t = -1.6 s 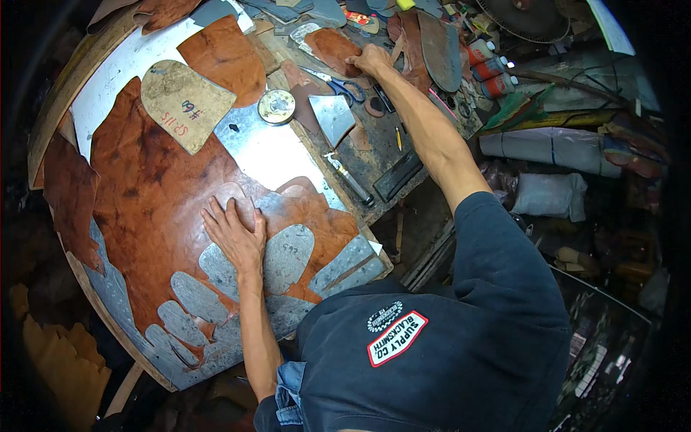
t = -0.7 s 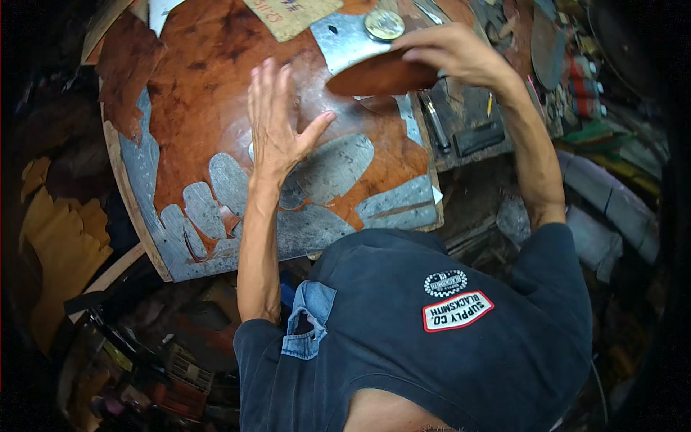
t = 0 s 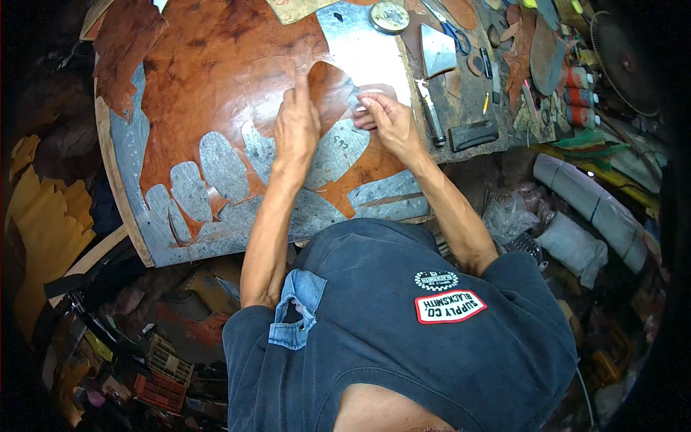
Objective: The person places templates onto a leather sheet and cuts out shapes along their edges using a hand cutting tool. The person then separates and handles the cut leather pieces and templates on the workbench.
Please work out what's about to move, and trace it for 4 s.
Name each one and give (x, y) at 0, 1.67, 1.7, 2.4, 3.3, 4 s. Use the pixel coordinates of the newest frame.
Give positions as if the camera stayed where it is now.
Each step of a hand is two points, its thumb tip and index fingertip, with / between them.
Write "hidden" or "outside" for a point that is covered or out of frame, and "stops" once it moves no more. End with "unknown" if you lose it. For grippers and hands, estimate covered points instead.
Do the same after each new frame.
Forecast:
brown cut leather piece: (329, 92) (331, 84) (332, 83) (332, 82) (261, 67) (269, 91)
brown cut leather piece: (270, 92) (270, 92) (270, 92) (270, 92) (285, 82) hidden
small white stick: hidden (357, 105) (355, 107) (357, 112) (384, 117) (400, 92)
left hand: (312, 105)/(302, 78) (341, 108)/(332, 103) (340, 107)/(332, 102) (336, 102)/(332, 100) (242, 73)/(248, 61) (259, 91)/(247, 86)
right hand: (370, 103)/(362, 98) (360, 108)/(357, 101) (358, 109)/(356, 102) (362, 110)/(357, 106) (386, 110)/(379, 110) (397, 95)/(387, 93)

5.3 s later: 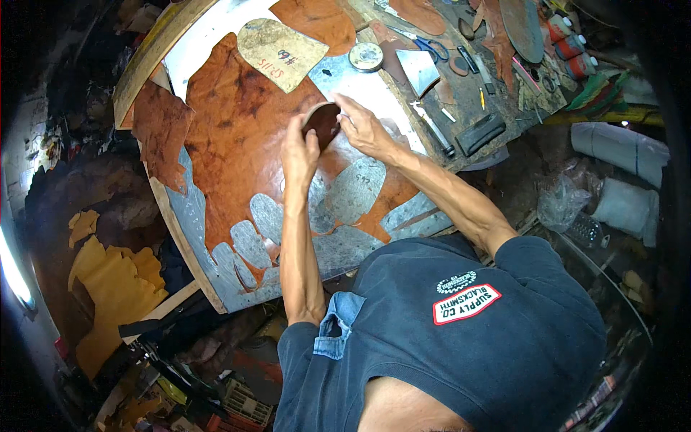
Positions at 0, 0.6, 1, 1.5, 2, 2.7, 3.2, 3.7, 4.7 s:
brown cut leather piece: (322, 123) (312, 139) (315, 145) (346, 111) (423, 21) (417, 15) (417, 13) hidden hidden
speckled metal template: (355, 190) (355, 190) (355, 190) (355, 190) (355, 190) (355, 190) (355, 190) (355, 190) (336, 236)
left hand: (312, 132)/(306, 114) (298, 149)/(292, 140) (301, 156)/(293, 147) (336, 134)/(327, 119) (386, 148)/(367, 129) (390, 159)/(375, 141) (389, 157)/(377, 140) (381, 342)/(385, 343) outside
right hand: (341, 118)/(333, 96) (351, 130)/(342, 122) (354, 138)/(340, 127) (379, 112)/(372, 100) (441, 21)/(434, 7) (432, 13)/(423, 6) (435, 9)/outside (378, 213)/(368, 206) (339, 243)/(344, 205)

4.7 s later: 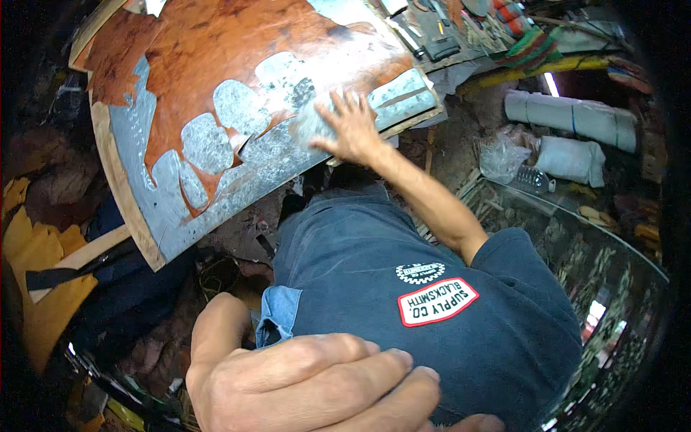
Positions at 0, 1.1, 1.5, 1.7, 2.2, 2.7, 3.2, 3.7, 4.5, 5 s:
speckled metal template: (315, 121) (341, 87) (354, 78) (357, 73) (358, 54) outside outside outside outside outside
left hand: (454, 404)/(501, 394) (302, 86)/(311, 87) (322, 78)/(327, 83) (330, 85)/(331, 88) (334, 74)/(333, 77) (348, 81)/(338, 62) (350, 86)/(338, 67) (353, 84)/(341, 66) stops
right hand: (312, 143)/(318, 102) (358, 78)/(350, 72) (367, 65)/(356, 59) (368, 67)/(356, 62) (388, 59)/(379, 57) outside outside outside outside outside

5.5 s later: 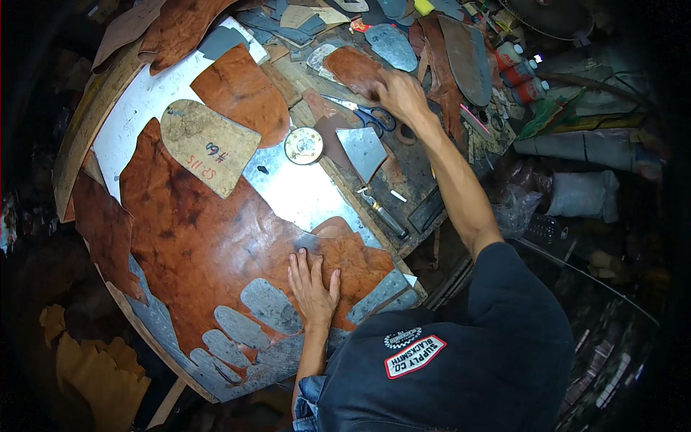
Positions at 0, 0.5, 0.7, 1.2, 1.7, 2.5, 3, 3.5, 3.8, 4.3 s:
smooth gray template: hidden hidden hidden hidden hidden (385, 205) (371, 296) (381, 283) (340, 299) (321, 330)
large brown leather sheet: (197, 235) (197, 235) (197, 235) (197, 235) (197, 235) (197, 235) (209, 241) (208, 244) (212, 229) (191, 237)
left hand: (335, 271)/(319, 256) (336, 274)/(321, 259) (338, 274)/(321, 260) (339, 273)/(322, 259) (339, 272)/(322, 258) (316, 280)/(291, 262) (188, 323)/(170, 323) (184, 309)/(175, 306) (176, 312)/(178, 310) (160, 324)/(161, 328)
right hand: (380, 82)/(385, 78) (313, 64)/(327, 45) (310, 68)/(327, 48) (307, 70)/(324, 55) (308, 60)/(319, 33) (393, 183)/(377, 168) (381, 284)/(380, 262) (395, 272)/(395, 250) (354, 293)/(352, 277) (328, 328)/(327, 315)

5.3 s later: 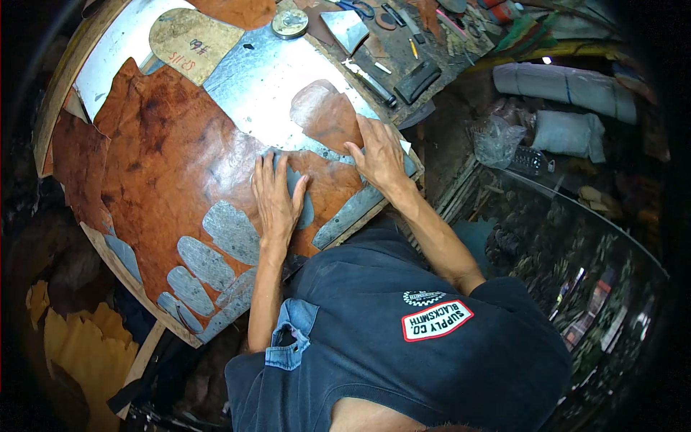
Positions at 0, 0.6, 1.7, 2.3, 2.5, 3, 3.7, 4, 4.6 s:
smooth gray template: (296, 194) (266, 196) (266, 196) (266, 196) (266, 196) (266, 196) (295, 201) (274, 183) (250, 190)
notched brown leather piece: (325, 114) (326, 118) (324, 117) (324, 117) (324, 117) (324, 117) (324, 117) (315, 125) (319, 125)
left hand: (302, 177)/(282, 156) (321, 132)/(302, 110) (316, 130)/(302, 112) (317, 130)/(303, 112) (316, 130)/(302, 111) (316, 129)/(302, 111) (285, 149)/(268, 136) (301, 187)/(281, 175) (279, 206)/(244, 201)
right hand: (348, 146)/(358, 117) (347, 152)/(346, 120) outside outside outside outside outside (325, 111)/(312, 81) (309, 114)/(299, 87)

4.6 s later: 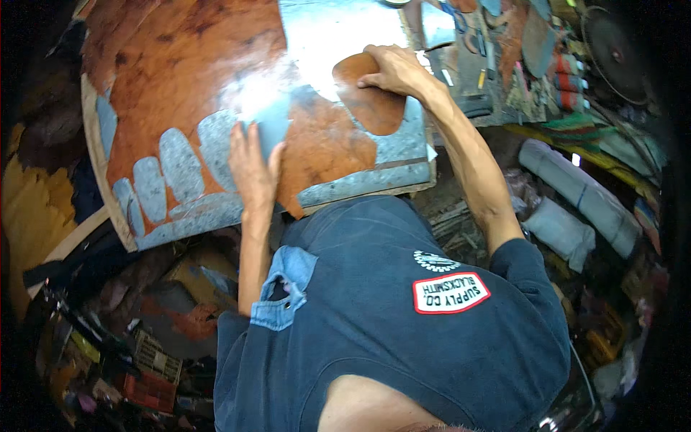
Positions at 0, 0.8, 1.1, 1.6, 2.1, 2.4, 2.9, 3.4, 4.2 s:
smooth gray template: (265, 119) (249, 134) (246, 139) (252, 137) (256, 125) (262, 117) (274, 103) (271, 86) (275, 94)
notched brown leather piece: (367, 94) (372, 79) (366, 80) (331, 40) stops
notched brown leather piece: hidden (401, 115) (400, 115) (384, 40) stops
left hand: (286, 147)/(256, 124) (265, 152)/(248, 136) (264, 155)/(247, 138) (268, 155)/(250, 138) (267, 147)/(239, 126) (262, 132)/(229, 113) (277, 135)/(250, 116) (286, 135)/(263, 106) (278, 131)/(270, 103)
right hand: (363, 80)/(368, 53) (433, 83)/(425, 74) (431, 82)/(418, 73) (398, 8)/outside (334, 67)/(342, 38) (311, 136)/(311, 101) (296, 114)/(306, 92) (276, 106)/(279, 99) (308, 82)/(314, 79)

